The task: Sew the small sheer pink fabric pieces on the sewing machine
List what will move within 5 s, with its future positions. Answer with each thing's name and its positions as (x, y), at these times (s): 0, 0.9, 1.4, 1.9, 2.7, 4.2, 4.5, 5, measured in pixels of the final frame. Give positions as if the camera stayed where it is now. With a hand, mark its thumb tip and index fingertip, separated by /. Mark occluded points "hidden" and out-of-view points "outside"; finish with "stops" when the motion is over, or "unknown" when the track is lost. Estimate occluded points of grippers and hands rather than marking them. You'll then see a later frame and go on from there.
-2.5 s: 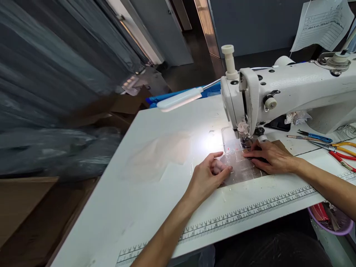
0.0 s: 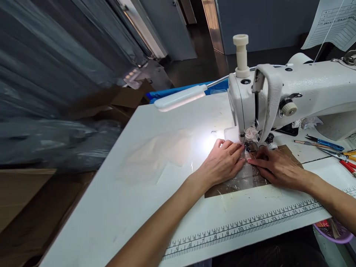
left hand: (245, 158)/(244, 150) (246, 167)/(247, 154) (244, 196)/(246, 193) (244, 192)/(249, 189) (244, 191)/(247, 191) (244, 161)/(244, 150) stops
right hand: (257, 167)/(246, 162) (257, 165)/(246, 160) (258, 163)/(245, 157) (260, 163)/(246, 158) (261, 172)/(247, 171) (258, 168)/(245, 164) stops

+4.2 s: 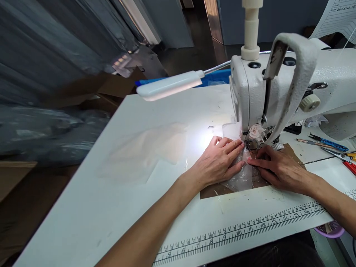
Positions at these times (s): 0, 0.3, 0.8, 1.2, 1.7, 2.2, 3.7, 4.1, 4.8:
sheer pink fabric piece: (243, 163) (242, 161) (243, 160) (242, 151) (244, 157) (241, 158) (243, 153) (242, 154) (240, 148)
left hand: (244, 160)/(244, 148) (246, 161)/(245, 148) (247, 160)/(245, 149) (247, 171)/(248, 161) (241, 150)/(241, 144) (235, 142)/(237, 139) (249, 176)/(248, 178) (247, 179)/(250, 180) (244, 185)/(250, 174)
right hand: (258, 168)/(245, 163) (258, 167)/(246, 163) (260, 166)/(247, 163) (260, 165)/(247, 161) (260, 163)/(248, 155) (265, 158)/(252, 157) (257, 158)/(246, 153) (258, 164)/(246, 161) (256, 160)/(247, 155)

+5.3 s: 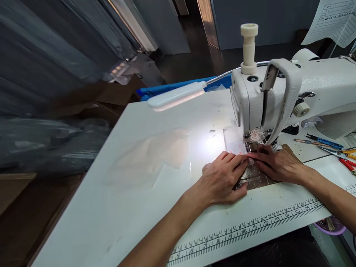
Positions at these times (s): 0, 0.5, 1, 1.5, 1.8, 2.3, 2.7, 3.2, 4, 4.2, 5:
sheer pink fabric piece: (240, 147) (238, 143) (236, 140) (235, 138) (234, 134) (228, 120) (214, 126) (213, 127) (127, 155) (122, 157) (255, 188)
left hand: (246, 181)/(251, 163) (246, 178)/(249, 158) (248, 175)/(247, 152) (248, 172)/(245, 150) (243, 156)/(240, 139) (225, 106)/(225, 117) (208, 121)/(208, 124) (212, 121)/(210, 117) (119, 155)/(120, 154) (113, 155)/(119, 154) (272, 229)/(264, 204)
right hand: (256, 161)/(247, 155) (257, 162)/(247, 158) (263, 154)/(261, 159) unknown

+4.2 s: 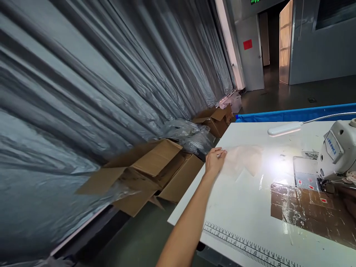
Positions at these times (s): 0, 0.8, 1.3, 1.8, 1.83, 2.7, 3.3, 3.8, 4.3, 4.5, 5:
sheer pink fabric piece: (226, 154) (333, 232) (338, 241) (337, 227) (336, 225) hidden hidden hidden hidden hidden hidden
sheer pink fabric piece: (246, 161) (246, 161) (245, 168) (262, 164) (274, 169) (316, 205) (318, 206) (317, 205) (343, 233) (326, 202) (312, 173)
left hand: (224, 151)/(225, 151) outside/(346, 260) (241, 178)/(240, 182) (270, 164)/(274, 157) (279, 172)/(286, 164) (309, 187)/(301, 184) (305, 179)/(294, 181) (309, 183)/(295, 183) (322, 244)/(313, 228) (299, 195)/(304, 193) (280, 147)/(284, 145)

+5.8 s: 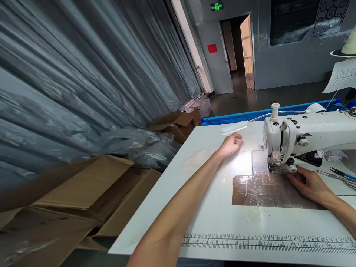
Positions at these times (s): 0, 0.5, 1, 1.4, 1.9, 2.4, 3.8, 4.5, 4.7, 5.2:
sheer pink fabric piece: (266, 163) (266, 164) (268, 165) (260, 182) (259, 184) (261, 185) (261, 185) (265, 181) stops
left hand: (241, 141)/(241, 139) (242, 146)/(240, 145) (245, 145)/(242, 137) (250, 166)/(250, 167) (253, 186)/(251, 170) (255, 181)/(249, 167) (255, 173)/(254, 171) (267, 178)/(266, 171) (267, 176)/(268, 169) (268, 179)/(270, 171)
right hand: (287, 173)/(293, 180) (286, 176)/(283, 173) (287, 178)/(287, 179) (269, 185)/(269, 183) (277, 189)/(267, 184) (278, 186)/(268, 178) (283, 196)/(270, 195) (278, 187)/(267, 181) stops

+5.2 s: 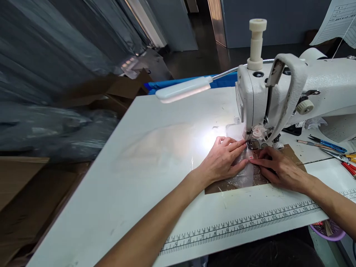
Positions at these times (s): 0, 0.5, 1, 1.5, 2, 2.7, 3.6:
sheer pink fabric piece: (244, 162) (245, 158) (242, 150) (240, 144) (239, 143) (237, 138) (233, 132)
left hand: (247, 159)/(250, 149) (249, 158)/(247, 152) (248, 167)/(249, 161) (248, 168)/(246, 172) (248, 174)/(245, 170) (247, 171)/(248, 159) (248, 165)/(245, 151)
right hand: (260, 166)/(247, 163) (261, 165)/(249, 162) (261, 164)/(249, 159) (259, 162)/(248, 155) (258, 163)/(246, 156) (259, 164)/(247, 157) (264, 142)/(262, 152)

